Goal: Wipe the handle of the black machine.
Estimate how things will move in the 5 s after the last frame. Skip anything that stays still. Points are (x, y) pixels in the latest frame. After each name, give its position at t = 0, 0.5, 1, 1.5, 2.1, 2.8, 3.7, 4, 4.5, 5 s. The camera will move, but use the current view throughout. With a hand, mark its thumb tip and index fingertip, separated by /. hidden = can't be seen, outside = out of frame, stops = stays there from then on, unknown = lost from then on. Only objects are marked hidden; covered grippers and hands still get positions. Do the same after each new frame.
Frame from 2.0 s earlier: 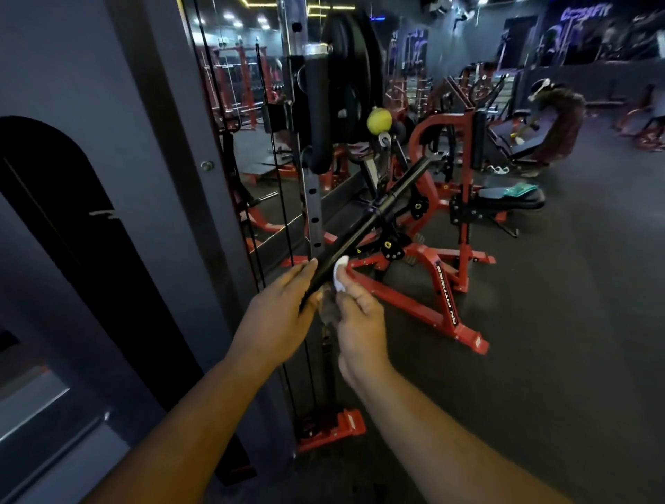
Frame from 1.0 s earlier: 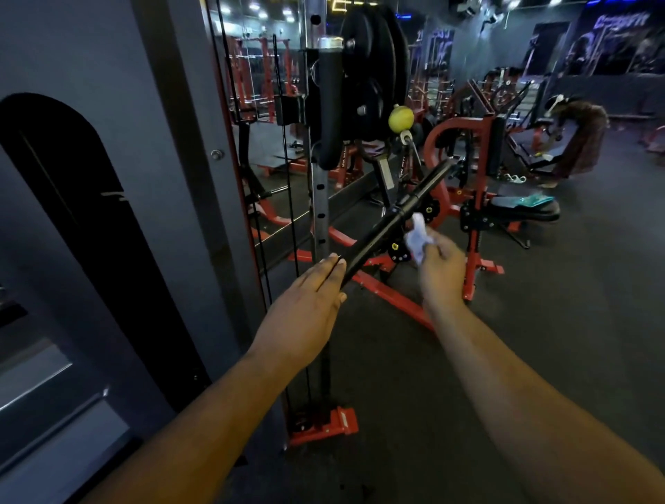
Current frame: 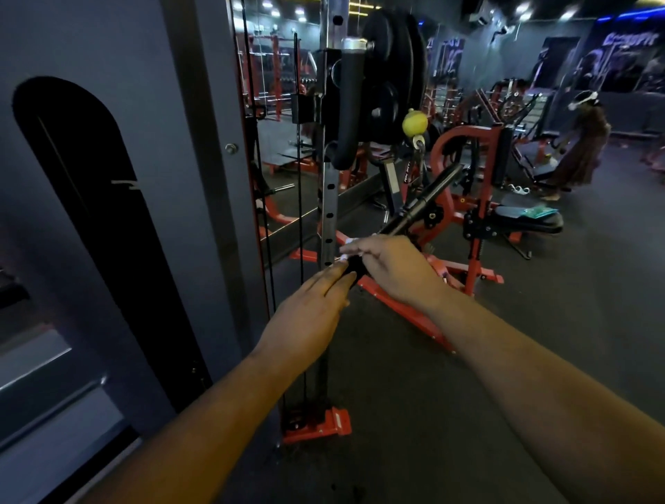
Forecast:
white wipe: (344, 257) (353, 247) (339, 258) (340, 245) (330, 257) (363, 278) (384, 61) (347, 70) (364, 63) (365, 93)
left hand: (343, 301)/(351, 267) (345, 307)/(349, 263) (322, 311)/(320, 255) (321, 302)/(311, 240) (325, 296)/(298, 235) (343, 283)/(345, 237) (320, 176)/(320, 131) (320, 133)/(324, 86) (331, 59)/(351, 23) (326, 65)/(348, 23)
right hand: (364, 252)/(343, 248) (367, 272)/(346, 254) (338, 293)/(329, 264) (340, 276)/(329, 254) (332, 258)/(318, 243) (359, 284)/(349, 265) (396, 85)/(394, 56) (361, 110)/(341, 84) (381, 100)/(377, 57) (376, 125)/(372, 94)

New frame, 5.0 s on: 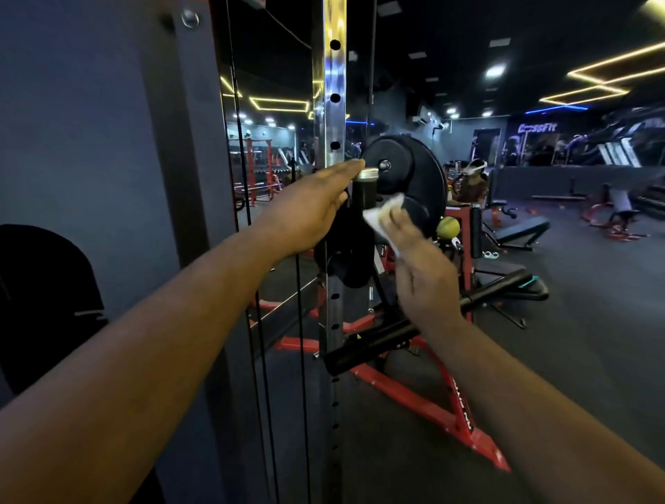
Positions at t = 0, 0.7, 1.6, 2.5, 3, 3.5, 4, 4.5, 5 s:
white wipe: (382, 218) (365, 193) (370, 254) (367, 236) (356, 186) (354, 233) (398, 273) (377, 268) (380, 274)
black straight bar handle: (431, 317) (431, 317) (427, 306) (444, 305) (440, 309) (432, 310) (448, 309) stops
left hand: (339, 194)/(358, 156) (323, 257)/(334, 218) (341, 302)/(343, 263) (354, 319)/(346, 261) (352, 323)/(346, 262) (335, 322)/(333, 265) (340, 321)/(337, 262) (339, 317)/(331, 260) (346, 322)/(342, 262)
right hand: (399, 249)/(390, 219) (378, 237)/(353, 209) (393, 241)/(383, 228) (377, 255)/(379, 217) (380, 227)/(354, 203) (380, 235)/(357, 215) (411, 275)/(399, 257) (364, 274)/(356, 272) (378, 270)/(367, 266)

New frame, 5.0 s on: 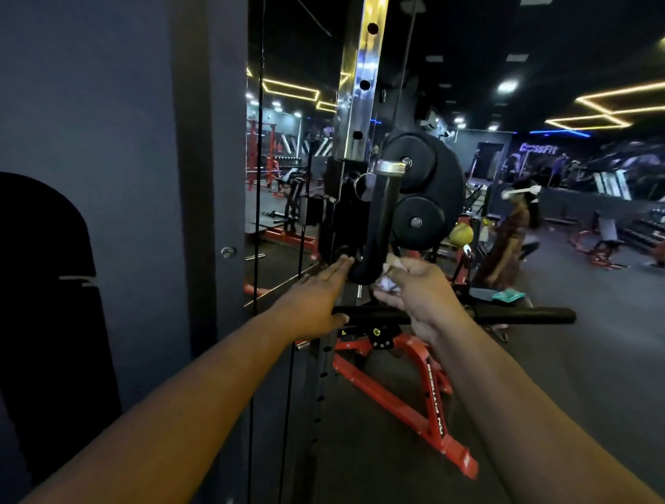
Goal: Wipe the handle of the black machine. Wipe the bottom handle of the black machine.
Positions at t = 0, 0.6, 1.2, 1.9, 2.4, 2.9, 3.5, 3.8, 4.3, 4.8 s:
white wipe: (389, 273) (381, 282) (354, 245) (352, 255) (379, 218) (394, 220) (378, 224) (418, 226) (375, 259) (391, 324)
black straight bar handle: (452, 315) (451, 314) (439, 315) (429, 315) (443, 315) (453, 314) stops
left hand: (348, 319)/(350, 256) (344, 316)/(350, 255) (330, 311)/(338, 255) (335, 312)/(341, 256) (342, 312)/(349, 253) (356, 211)/(366, 149) (374, 204)/(390, 150) (384, 216)/(395, 147) (377, 244)/(387, 178) (397, 341)/(374, 282)
right hand: (387, 269)/(377, 263) (388, 296)/(389, 256) (368, 279)/(361, 262) (366, 280)/(363, 275) (397, 258)/(375, 235) (400, 239)/(404, 200) (379, 266)/(369, 241) (421, 250)/(421, 222) (380, 266)/(365, 249) (398, 324)/(385, 312)

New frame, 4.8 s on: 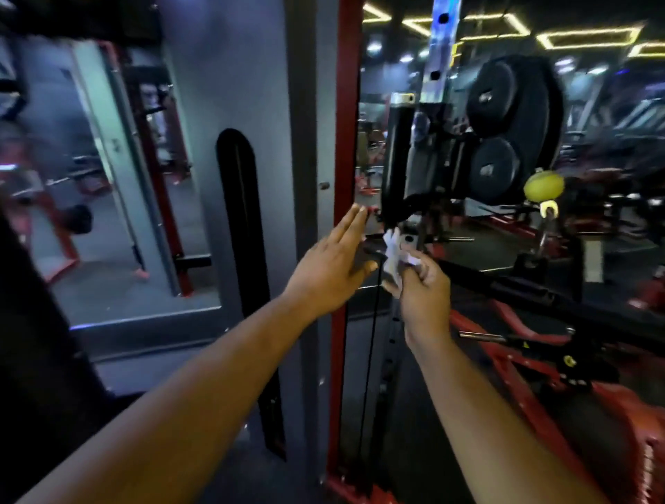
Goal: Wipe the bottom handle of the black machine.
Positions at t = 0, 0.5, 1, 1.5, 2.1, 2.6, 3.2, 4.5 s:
white wipe: (394, 257) (195, 418) outside hidden outside outside outside outside
left hand: (374, 262)/(361, 204) (196, 441)/(200, 435) outside unknown
right hand: (400, 259)/(394, 246) (211, 426)/(212, 427) outside unknown

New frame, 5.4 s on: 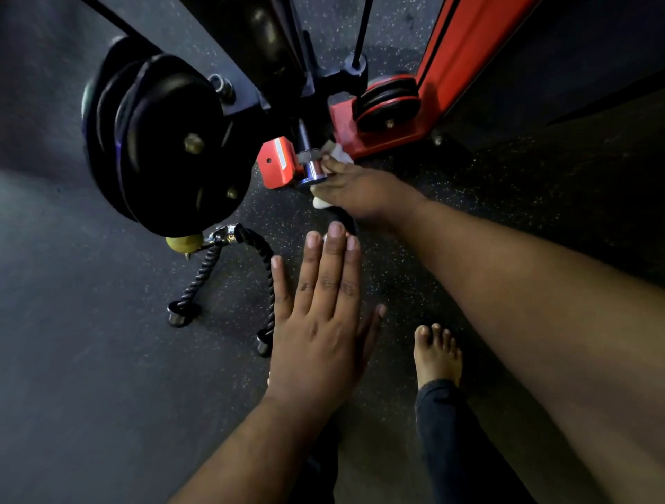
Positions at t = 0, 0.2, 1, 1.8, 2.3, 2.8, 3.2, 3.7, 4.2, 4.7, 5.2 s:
white wipe: (328, 171) (329, 195) (359, 174) (338, 203) (340, 196) (343, 185) (348, 211) (331, 216) (334, 216) (332, 225) (345, 231)
black swivel pulley: (166, 140) (166, 140) (166, 140) (191, 159) (200, 151) (205, 146) (213, 149) (197, 149) stops
left hand: (376, 303)/(342, 239) (375, 303)/(343, 240) (340, 200)/(302, 132) (209, 132)/(214, 71) (231, 128)/(213, 54) (259, 117)/(177, 5) (252, 118)/(219, 53) (227, 122)/(213, 57) (236, 131)/(205, 38) (235, 152)/(194, 60) (235, 148)/(199, 58)
right hand: (332, 200)/(312, 181) (349, 234)/(337, 221) (373, 186)/(352, 157) (350, 219)/(326, 205) (349, 214)/(335, 199) (348, 198)/(338, 185) (370, 215)/(341, 200) (349, 226)/(330, 233) (351, 230)/(333, 226) (354, 230)/(332, 221) (362, 241)/(345, 227)

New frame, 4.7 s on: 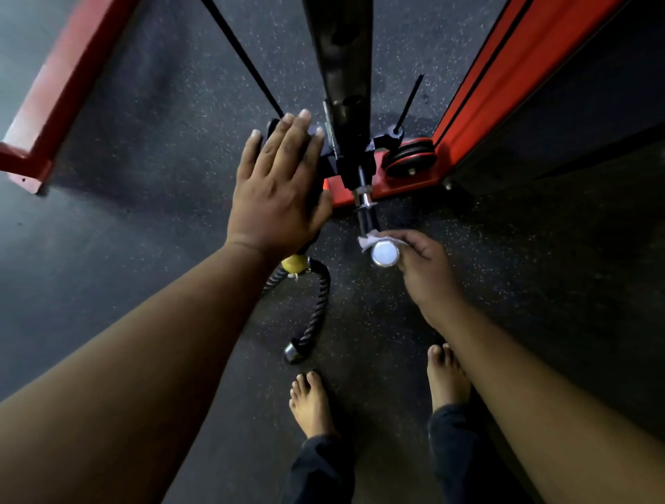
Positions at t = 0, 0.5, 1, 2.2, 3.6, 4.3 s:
white wipe: (376, 241) (387, 245) (374, 216) (360, 221) (365, 237) (409, 240)
black swivel pulley: (291, 182) (285, 182) (288, 183) (289, 178) (251, 182) (258, 193)
left hand: (323, 185)/(307, 129) (324, 182)/(311, 128) (322, 181)/(312, 129) (326, 180)/(312, 132) (275, 262)/(274, 206) (375, 298)/(361, 238)
right hand: (393, 246)/(377, 238) (399, 254)/(388, 242) (382, 237)/(371, 225) (366, 231)/(357, 219) (387, 268)/(382, 272) (416, 242)/(405, 231)

